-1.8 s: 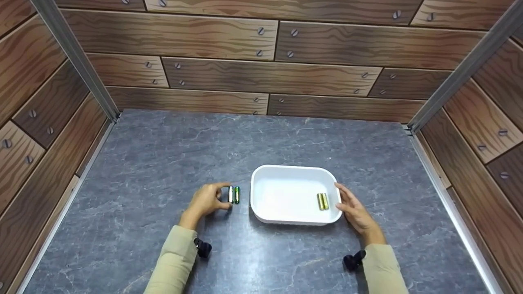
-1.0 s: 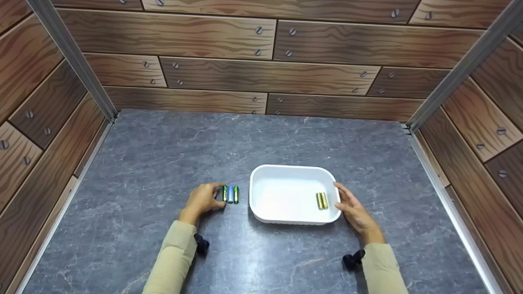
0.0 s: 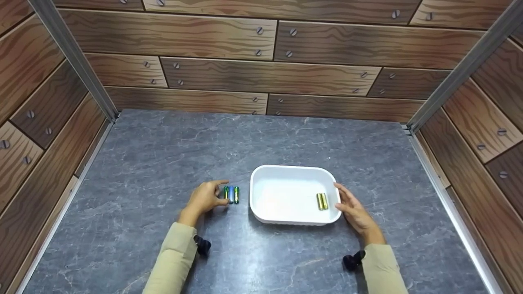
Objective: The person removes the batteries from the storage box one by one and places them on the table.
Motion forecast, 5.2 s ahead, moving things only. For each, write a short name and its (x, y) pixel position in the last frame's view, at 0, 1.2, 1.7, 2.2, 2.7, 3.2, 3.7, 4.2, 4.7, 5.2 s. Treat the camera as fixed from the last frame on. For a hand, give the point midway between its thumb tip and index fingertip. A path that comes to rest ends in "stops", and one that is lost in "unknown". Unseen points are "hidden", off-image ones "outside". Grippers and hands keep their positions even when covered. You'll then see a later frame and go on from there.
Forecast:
left hand: (239, 193) (272, 196) (290, 198) (302, 196) (313, 200) (319, 202) (324, 203) stops

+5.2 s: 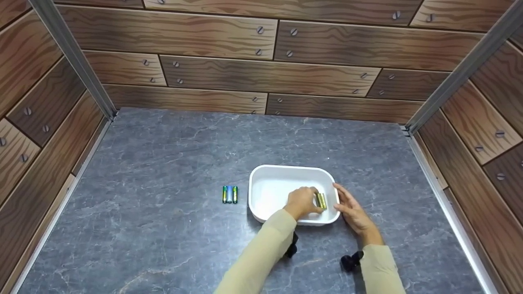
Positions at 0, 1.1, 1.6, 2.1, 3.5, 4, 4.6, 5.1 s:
gold battery: (318, 200) (312, 197) (307, 197) (301, 200) (276, 197) (266, 197) (250, 193) (240, 193)
left hand: (326, 206) (319, 201) (314, 201) (308, 203) (285, 201) (275, 200) (260, 197) (249, 196)

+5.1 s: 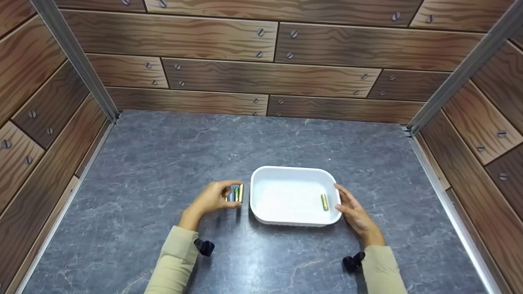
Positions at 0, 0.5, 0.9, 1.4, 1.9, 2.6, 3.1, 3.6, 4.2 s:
gold battery: (241, 194) (234, 193) (227, 194) (223, 194) (221, 195) stops
left hand: (251, 197) (244, 197) (238, 197) (233, 199) (231, 199) (232, 195) (239, 191) (255, 195) (279, 202)

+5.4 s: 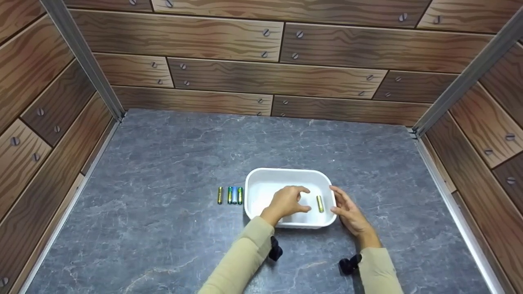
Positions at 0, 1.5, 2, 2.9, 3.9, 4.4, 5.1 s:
gold battery: (320, 203) (318, 203) (320, 203) (318, 197) (303, 196) (293, 196) (278, 196)
left hand: (316, 203) (324, 210) (327, 206) (325, 201) (312, 201) (302, 200) (288, 200)

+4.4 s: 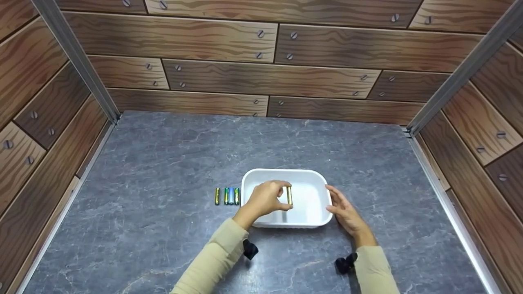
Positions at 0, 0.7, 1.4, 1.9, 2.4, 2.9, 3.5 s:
gold battery: (289, 196) (274, 196) (254, 195) (241, 195) (227, 194) (223, 195) (221, 195)
left hand: (299, 199) (284, 200) (265, 199) (253, 199) (239, 198) (235, 199) (233, 199)

